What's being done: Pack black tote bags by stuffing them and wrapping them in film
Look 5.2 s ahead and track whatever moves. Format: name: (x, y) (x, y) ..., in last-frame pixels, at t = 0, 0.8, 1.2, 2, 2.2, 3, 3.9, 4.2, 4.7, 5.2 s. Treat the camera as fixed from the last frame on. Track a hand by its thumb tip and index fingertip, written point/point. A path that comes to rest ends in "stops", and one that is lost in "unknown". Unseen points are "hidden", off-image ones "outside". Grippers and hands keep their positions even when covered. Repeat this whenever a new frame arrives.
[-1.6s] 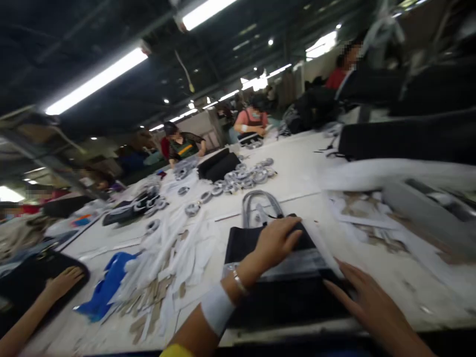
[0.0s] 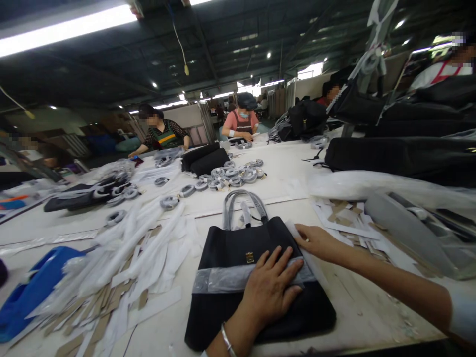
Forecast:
black tote bag: (257, 283) (234, 302) (234, 302) (234, 302) (234, 302) (251, 269) (234, 263) (231, 250) (231, 256) (227, 262)
white foam strip: hidden hidden hidden outside outside hidden (203, 230) (195, 231) (196, 246) (201, 264)
left hand: (302, 290)/(303, 260) (221, 289)/(231, 270) (95, 345)/(113, 349) outside outside unknown
right hand: (293, 234)/(289, 231) (266, 272)/(251, 254) unknown

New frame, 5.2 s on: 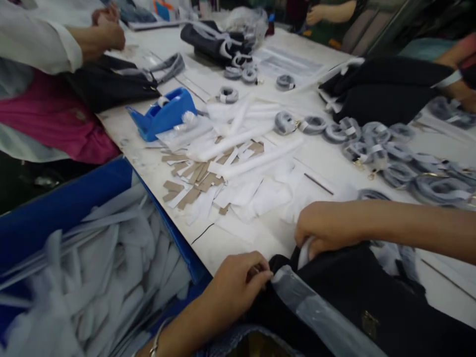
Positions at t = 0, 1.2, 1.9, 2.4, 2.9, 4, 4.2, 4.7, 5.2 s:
black tote bag: (353, 312) (350, 299) (359, 307) (353, 298) (360, 293) (351, 351) (359, 349) outside outside
white foam strip: (303, 256) (295, 271) (297, 270) (311, 279) (320, 274) hidden hidden hidden hidden
left hand: (272, 275)/(274, 279) (256, 292)/(265, 287) (249, 304)/(251, 314) (248, 292)/(247, 305) (271, 279)/(277, 267) (284, 287)/(282, 251) (316, 280)/(302, 240) (376, 329)/(374, 281) outside
right hand: (313, 253)/(303, 254) (313, 263)/(313, 262) (316, 243)/(306, 248) unknown

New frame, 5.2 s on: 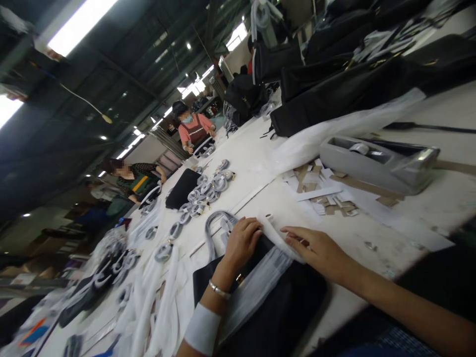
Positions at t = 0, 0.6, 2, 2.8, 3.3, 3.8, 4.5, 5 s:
black tote bag: (260, 302) (250, 287) (243, 283) (242, 293) (240, 290) (239, 311) (235, 330) (237, 318)
white foam strip: (279, 239) (268, 247) hidden (282, 280) (274, 268) (280, 274) hidden hidden
left hand: (261, 232)/(264, 228) (255, 258)/(250, 256) (249, 256)/(251, 262) (258, 264)/(259, 257) (265, 255)/(260, 254) (264, 242)/(262, 249) (241, 247)/(245, 237) (242, 321)/(239, 288)
right hand: (286, 238)/(280, 231) (280, 252)/(282, 250) unknown

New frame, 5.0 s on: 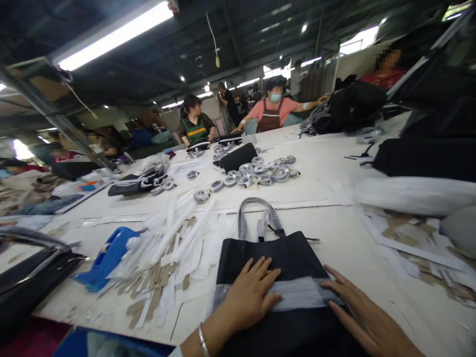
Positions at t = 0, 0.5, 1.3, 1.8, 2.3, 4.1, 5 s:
black tote bag: (275, 293) (297, 303) (297, 303) (290, 247) (301, 283) hidden (307, 304)
left hand: (282, 298)/(283, 271) (311, 321)/(309, 285) (310, 309)/(308, 279) (289, 258)/(286, 246) (287, 264)/(284, 256) unknown
right hand: (332, 307)/(321, 283) (374, 313)/(359, 286) (286, 227)/(284, 219) (288, 221)/(280, 220) (296, 254)/(291, 257) unknown

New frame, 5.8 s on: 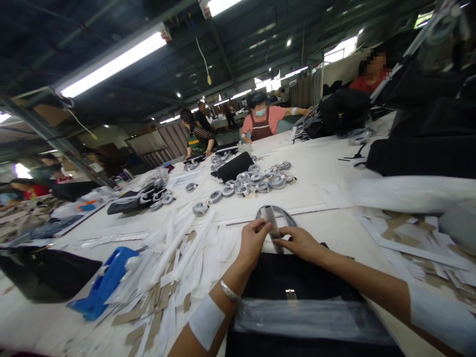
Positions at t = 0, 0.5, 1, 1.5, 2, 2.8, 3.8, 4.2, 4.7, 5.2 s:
black tote bag: (297, 307) (297, 307) (297, 307) (297, 307) (297, 307) (286, 312) (295, 322) (297, 331) stops
translucent film band: (301, 319) (301, 319) (301, 319) (301, 319) (301, 319) (290, 326) (300, 339) (299, 320) (295, 323) (310, 324)
left hand: (274, 226)/(276, 224) (278, 231)/(279, 226) (283, 238)/(283, 237) (284, 235)/(281, 222) (280, 254)/(285, 252) (285, 309)/(281, 307) (287, 336)/(296, 324) (284, 316)/(285, 290) (295, 310)/(299, 285) (307, 328)/(311, 309)
right hand: (273, 241)/(271, 239) (284, 218)/(278, 216) (274, 207)/(273, 208) (277, 198)/(275, 199) (282, 240)/(281, 243) (300, 330)/(300, 339) (298, 316)/(290, 327) (304, 303)/(306, 305) outside/(288, 304) (344, 342)/(324, 322)

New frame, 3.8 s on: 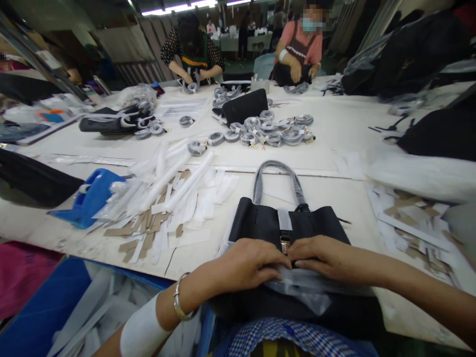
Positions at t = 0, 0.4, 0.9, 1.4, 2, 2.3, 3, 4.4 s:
translucent film band: (294, 280) (292, 264) (293, 267) (307, 271) (299, 267) (302, 264) (299, 261) (289, 260)
left hand: (284, 276)/(294, 269) (279, 259)/(284, 239) (298, 260)/(305, 240) (307, 275)/(307, 259) (308, 274)/(316, 256) (319, 252)/(321, 255) (333, 272)/(327, 246) (257, 258)/(263, 236)
right hand: (298, 264)/(285, 269) (305, 254)/(302, 254) (303, 299)/(292, 254) (336, 289)/(329, 275) (311, 290)/(308, 278) (345, 291)/(328, 271) (356, 309)/(332, 277) (328, 269)/(317, 244)

